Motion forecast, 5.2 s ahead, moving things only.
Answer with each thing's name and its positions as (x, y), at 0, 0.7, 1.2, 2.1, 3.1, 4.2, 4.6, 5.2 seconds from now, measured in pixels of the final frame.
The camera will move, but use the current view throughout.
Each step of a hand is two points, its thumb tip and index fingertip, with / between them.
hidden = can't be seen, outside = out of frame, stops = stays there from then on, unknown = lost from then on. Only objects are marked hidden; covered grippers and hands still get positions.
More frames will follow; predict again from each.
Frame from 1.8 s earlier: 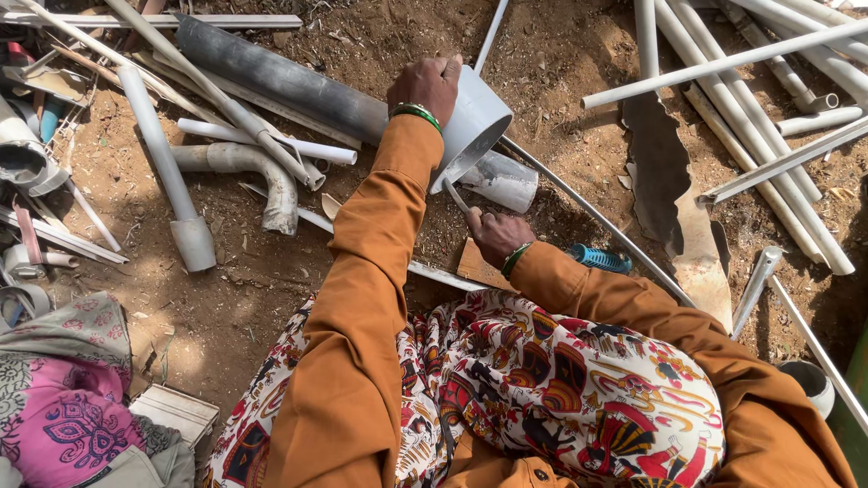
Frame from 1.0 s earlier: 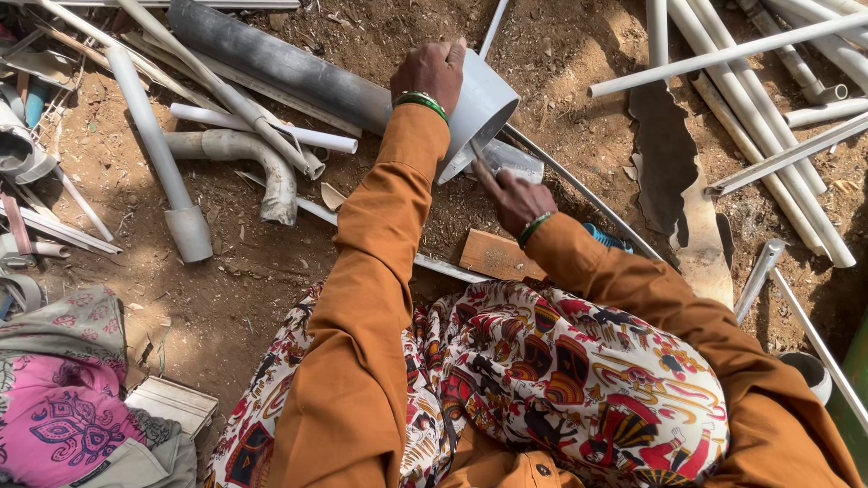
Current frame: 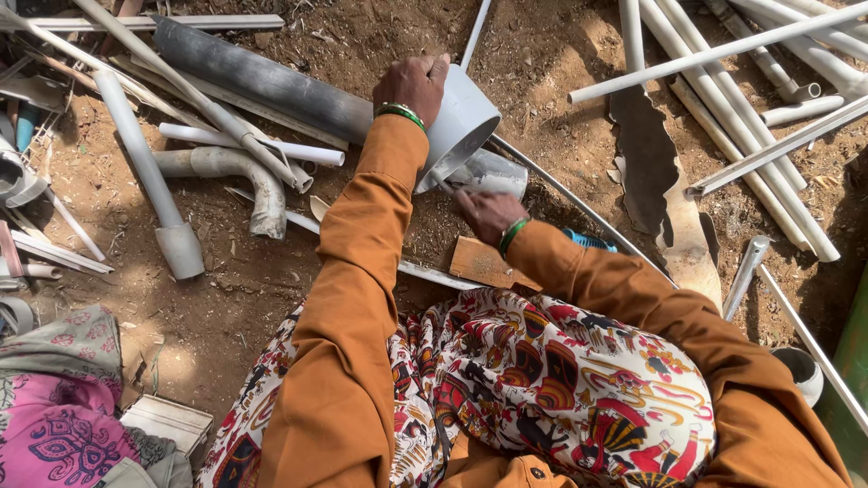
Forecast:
thin metal knife: (445, 187) (459, 155) (435, 185) (453, 157) (448, 157) (451, 155) (443, 162) (464, 149)
right hand: (470, 197)/(463, 181) (458, 168)/(463, 165) (446, 204)/(448, 189) (449, 158)/(458, 166) (452, 164)/(459, 180) (453, 163)/(459, 168) (449, 175)/(451, 174) (478, 163)/(472, 147)

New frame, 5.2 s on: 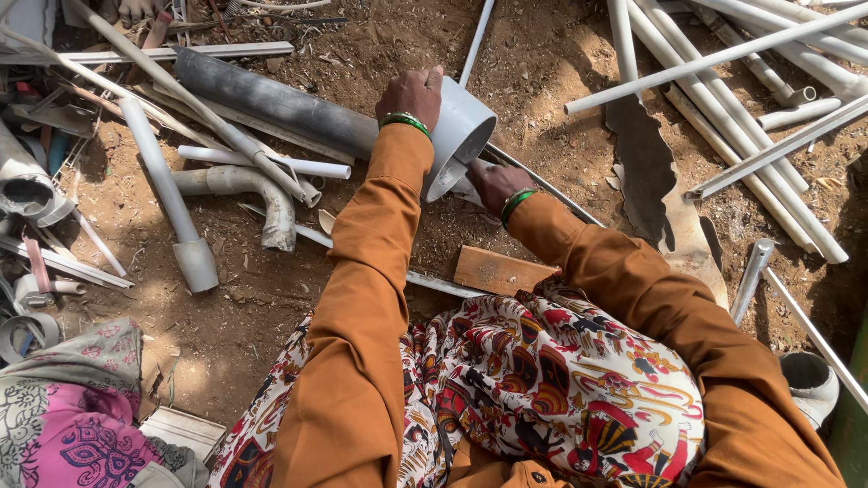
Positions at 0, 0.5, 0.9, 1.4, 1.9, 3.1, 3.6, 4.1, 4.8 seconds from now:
thin metal knife: (464, 163) (499, 130) (469, 147) (490, 128) (462, 152) (481, 143) (470, 152) (485, 139) (471, 156)
right hand: (478, 175)/(472, 161) (501, 133)/(507, 130) (474, 159)/(469, 141) (503, 141)/(492, 125) (465, 155)/(489, 142) (497, 148)/(480, 140) (496, 159)/(468, 151) (507, 146)/(489, 134) (511, 160)/(481, 150)

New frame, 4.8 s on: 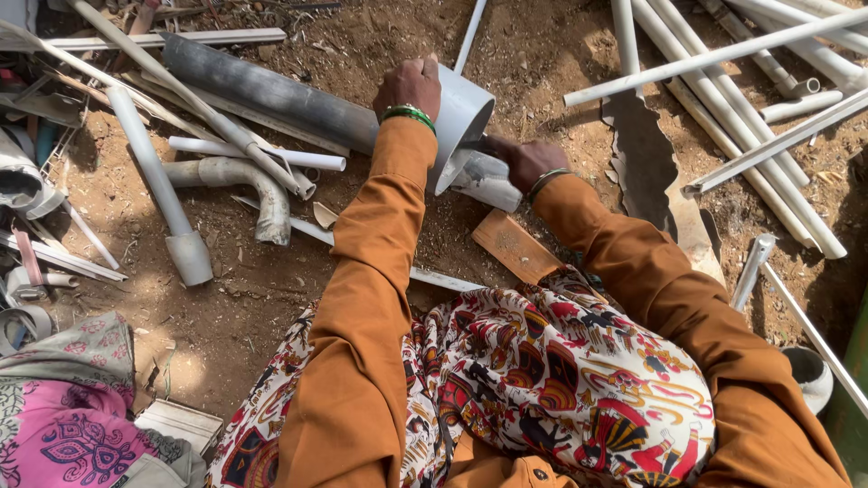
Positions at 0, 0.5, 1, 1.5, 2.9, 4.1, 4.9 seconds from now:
thin metal knife: (473, 144) (499, 126) (472, 145) (501, 126) (495, 136) (470, 153) (463, 154)
right hand: (514, 148)/(484, 137) (527, 132)/(505, 125) (508, 153)/(478, 139) (528, 131)/(500, 126) (518, 139)/(501, 125) (504, 167)/(480, 152) (484, 183)/(477, 164)

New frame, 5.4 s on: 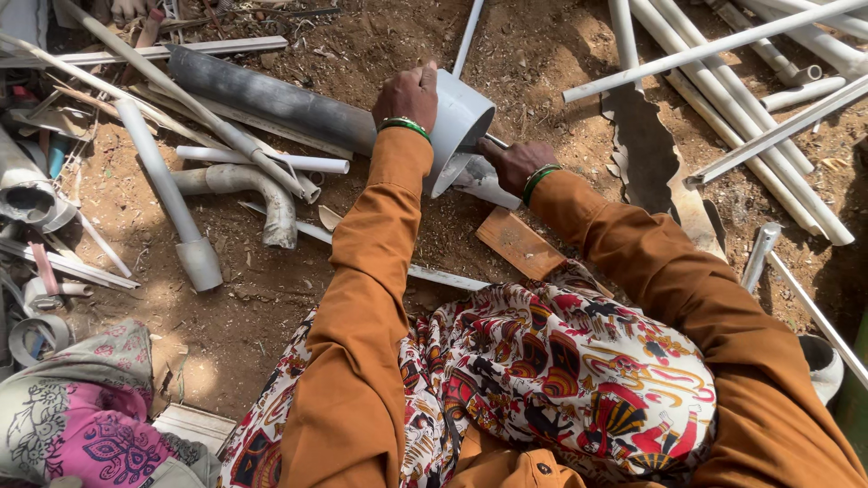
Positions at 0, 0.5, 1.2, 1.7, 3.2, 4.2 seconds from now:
thin metal knife: (472, 148) (468, 178) (465, 157) (460, 173) (460, 154) (441, 183)
left hand: (431, 61)/(426, 80) (431, 62)/(427, 76) (426, 66)/(423, 81) (421, 65)/(420, 79) (430, 68)/(427, 83) (438, 76)/(428, 99)
right hand: (498, 161)/(482, 149) (482, 193)/(467, 175) (475, 182)/(480, 175) (480, 194)/(464, 171) (478, 174)/(458, 146) (456, 200)/(448, 185)

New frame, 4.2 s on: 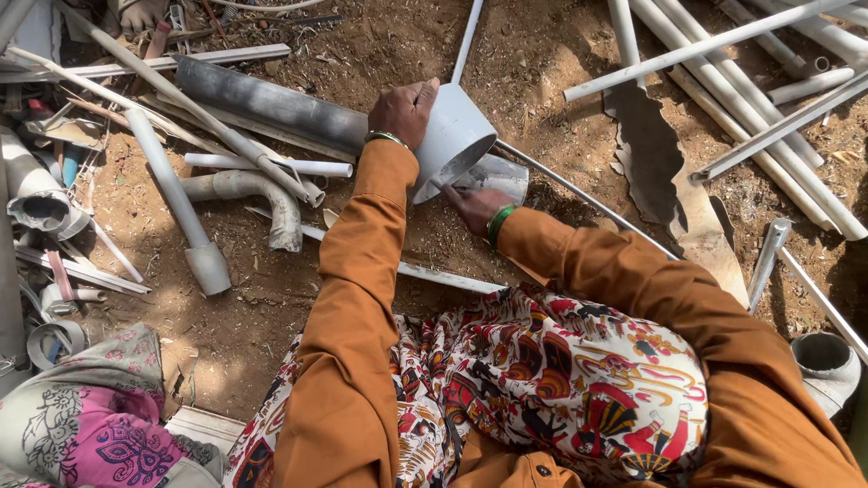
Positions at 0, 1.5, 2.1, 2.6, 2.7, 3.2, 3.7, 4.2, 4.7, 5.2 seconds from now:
thin metal knife: (442, 186) (450, 171) (444, 184) (478, 147) (489, 143) (473, 157) (506, 116) (484, 145) (488, 135) (485, 148)
left hand: (435, 81)/(427, 103) (438, 77)/(433, 92) (435, 67)/(427, 83) (435, 65)/(429, 80) (432, 63)/(427, 79) (428, 60)/(424, 72) (428, 60)/(427, 79) (428, 60)/(423, 81) (427, 57)/(424, 73) (427, 63)/(422, 81)
right hand: (457, 203)/(450, 188) (460, 180)/(448, 166) (462, 204)/(457, 181) (486, 162)/(487, 153) (497, 153)/(505, 146) (506, 158)/(484, 146) (526, 130)/(505, 121) (525, 147)/(502, 135) (528, 149)/(500, 135) (530, 150)/(508, 139)

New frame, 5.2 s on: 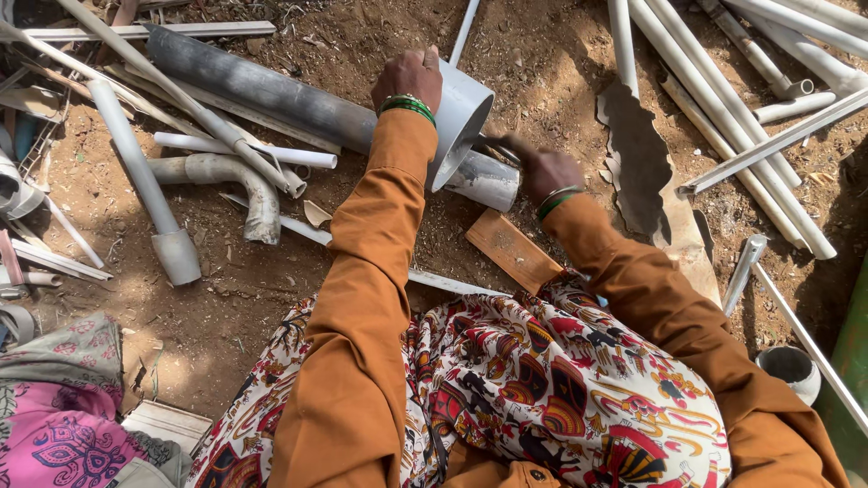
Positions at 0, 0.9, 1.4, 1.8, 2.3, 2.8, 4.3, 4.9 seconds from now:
thin metal knife: (486, 141) (487, 141) (490, 134) (503, 128) (503, 121) (504, 118) (464, 152) (465, 155)
right hand: (531, 146)/(509, 134) (529, 151)/(510, 134) (521, 145)/(510, 129) (534, 146)/(522, 127) (536, 144)/(522, 125) (530, 139)/(514, 124) (494, 180)/(474, 154) (489, 171)/(480, 154)

